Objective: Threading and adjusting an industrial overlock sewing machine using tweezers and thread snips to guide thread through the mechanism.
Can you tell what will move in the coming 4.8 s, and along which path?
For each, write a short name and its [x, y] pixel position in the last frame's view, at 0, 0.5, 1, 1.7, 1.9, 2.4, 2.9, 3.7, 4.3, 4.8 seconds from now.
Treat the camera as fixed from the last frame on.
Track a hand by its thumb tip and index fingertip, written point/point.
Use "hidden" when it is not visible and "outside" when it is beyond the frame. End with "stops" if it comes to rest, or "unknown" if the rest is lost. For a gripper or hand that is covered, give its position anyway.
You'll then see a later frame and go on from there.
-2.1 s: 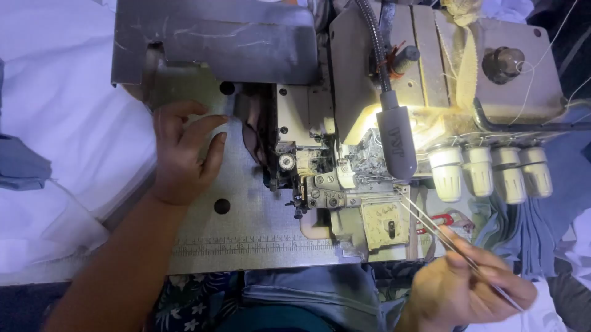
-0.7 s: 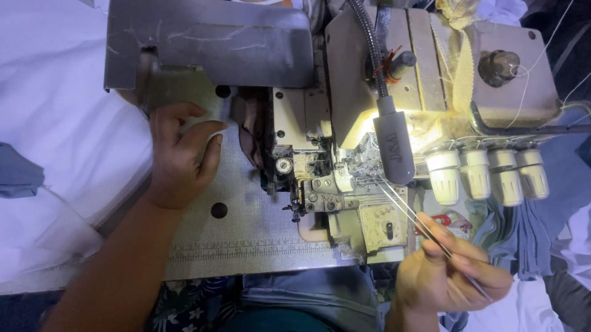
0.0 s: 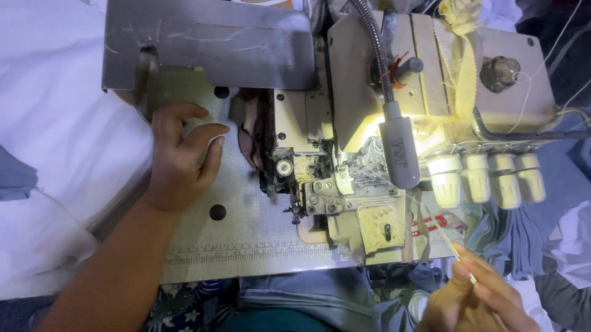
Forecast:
metal tweezers: [462, 258] [531, 272] [483, 259] [412, 240] [371, 217] [423, 228] [363, 220] [408, 227] [438, 231] [458, 245]
right hand: [475, 264]/[482, 281] [539, 272]/[554, 281] [461, 250]/[458, 242] [420, 210]/[413, 216] [375, 192]/[378, 182] [424, 193]/[432, 240] [355, 188]/[367, 192] [396, 201]/[398, 203] [425, 199]/[427, 201] [420, 220]/[424, 224]

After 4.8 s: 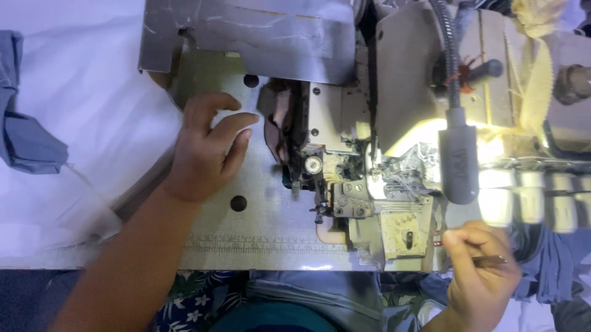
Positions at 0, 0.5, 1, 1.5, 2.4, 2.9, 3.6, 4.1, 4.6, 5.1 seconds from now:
metal tweezers: [489, 262] [431, 221] [426, 237] [442, 253] [454, 254] [498, 312] [456, 271] [439, 267] [454, 253] [469, 240]
red thread snips: [439, 241] [439, 241] [439, 241] [439, 241] [459, 264] [461, 295] [425, 264] [434, 271] [472, 246] [453, 252]
left hand: [246, 130]/[253, 121] [346, 262]/[356, 264] [331, 256]/[346, 255] [331, 262]/[348, 259] [410, 330]/[416, 273] [413, 331]/[422, 277] [400, 319]/[416, 285] [398, 318]/[418, 297] outside [341, 267]/[352, 262]
right hand: [448, 231]/[453, 235] [412, 204]/[425, 198] [403, 223]/[405, 224] [419, 236]/[415, 242] [477, 287]/[472, 255] [472, 310]/[458, 285] [428, 268]/[413, 259] [404, 279]/[411, 287] [486, 247]/[477, 235] [464, 250]/[447, 237]

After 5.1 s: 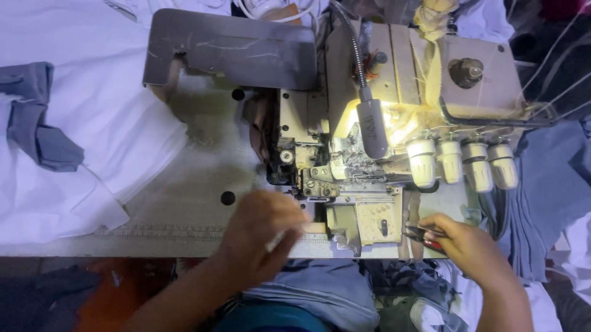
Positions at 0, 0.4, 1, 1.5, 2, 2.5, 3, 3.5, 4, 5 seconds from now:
metal tweezers: [433, 221] [444, 211] [436, 235] [402, 204] [409, 218] [414, 235] [435, 248] [426, 230] [511, 269] [391, 218]
white sewing thread: hidden hidden hidden hidden [353, 157] [354, 171] [320, 158] [324, 170] [328, 205] hidden
left hand: [302, 232]/[309, 226] [335, 157]/[327, 140] [321, 157]/[325, 154] [305, 166]/[311, 173] [344, 147]/[323, 139] [326, 164]/[327, 175] [316, 184]/[317, 189] [319, 195]/[318, 197] [318, 219]/[320, 222] [278, 168]/[285, 156]
right hand: [436, 236]/[422, 227] [442, 219]/[442, 201] [430, 231]/[458, 242] [397, 200]/[422, 221] [413, 211]/[427, 219] [422, 230]/[435, 239] [421, 235]/[439, 244] [418, 216]/[432, 226] [534, 262]/[516, 253] [374, 225]/[370, 208]

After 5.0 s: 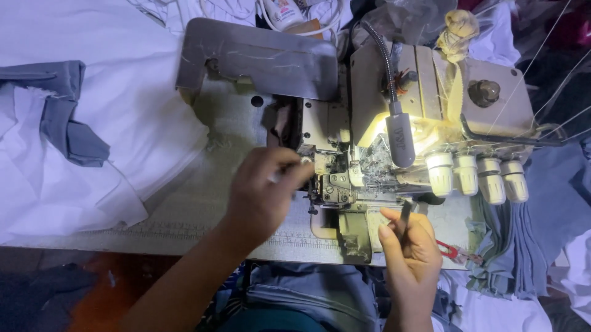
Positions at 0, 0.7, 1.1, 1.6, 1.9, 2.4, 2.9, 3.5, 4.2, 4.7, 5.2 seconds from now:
metal tweezers: [403, 223] [425, 253] [417, 253] [410, 246] [469, 295] [410, 285] [426, 275] [419, 271] [398, 273] [407, 271] [416, 243]
white sewing thread: hidden hidden [368, 165] [361, 183] [369, 191] [375, 194] [373, 184] [366, 192] [355, 192] [354, 196] [370, 177]
left hand: [298, 170]/[307, 159] [363, 144]/[364, 159] [354, 184]/[355, 188] [337, 209]/[339, 203] [341, 217]/[347, 214] [350, 222]/[362, 224] [359, 240]/[373, 198] [360, 226]/[360, 217] [347, 213]/[345, 216] [347, 215]/[352, 217] [341, 171]/[332, 177]
right hand: [386, 229]/[383, 213] [410, 258]/[404, 241] [407, 264]/[398, 241] [398, 270]/[395, 246] [450, 284]/[478, 285] [404, 276]/[434, 298] [414, 252]/[422, 270] [401, 256]/[445, 280] [390, 279]/[422, 287] [396, 276]/[431, 282] [407, 213]/[389, 219]

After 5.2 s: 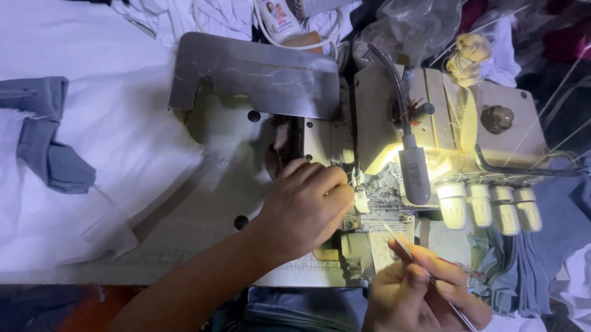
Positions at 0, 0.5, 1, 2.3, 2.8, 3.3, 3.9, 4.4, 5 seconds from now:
metal tweezers: [428, 277] [385, 235] [385, 229] [388, 231] [387, 230] [414, 250] [408, 243] [402, 237] [411, 233]
white sewing thread: [379, 207] [363, 182] [362, 180] [364, 183] [362, 183] [362, 189] hidden hidden hidden
left hand: [346, 198]/[338, 205] [343, 201]/[347, 200] [342, 196]/[346, 198] [344, 201]/[349, 204] [345, 206]/[349, 207] [348, 211]/[352, 210] [345, 210]/[352, 214] [350, 210]/[352, 196] [331, 195]/[341, 206]
right hand: [418, 244]/[397, 248] [387, 233]/[392, 235] [391, 227]/[393, 230] [392, 225]/[392, 232] [387, 225]/[390, 228] [424, 250]/[428, 258] [363, 203]/[373, 204] [420, 239]/[427, 253] [412, 227]/[427, 248]

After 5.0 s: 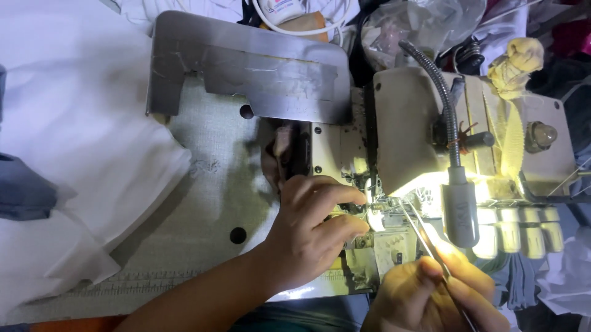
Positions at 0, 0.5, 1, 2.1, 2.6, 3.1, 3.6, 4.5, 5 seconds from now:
metal tweezers: [438, 263] [434, 257] [432, 256] [449, 314] [463, 329] [455, 321] outside [466, 324] [404, 258]
white sewing thread: hidden hidden hidden [363, 213] [362, 237] [348, 302] [355, 309] [386, 205] [379, 208]
left hand: [345, 215]/[358, 230] [341, 213]/[360, 226] [350, 212]/[357, 222] [332, 216]/[334, 221] [349, 285]/[340, 304] [328, 321]/outside outside/[357, 321] [350, 228]/[347, 236] [356, 235]/[371, 231]
right hand: [441, 258]/[455, 281] [439, 252]/[453, 276] [450, 265]/[443, 278] [477, 315]/[455, 307] [458, 326]/[476, 322] [455, 326]/[468, 316] outside [457, 308]/[484, 331] [411, 255]/[415, 259]

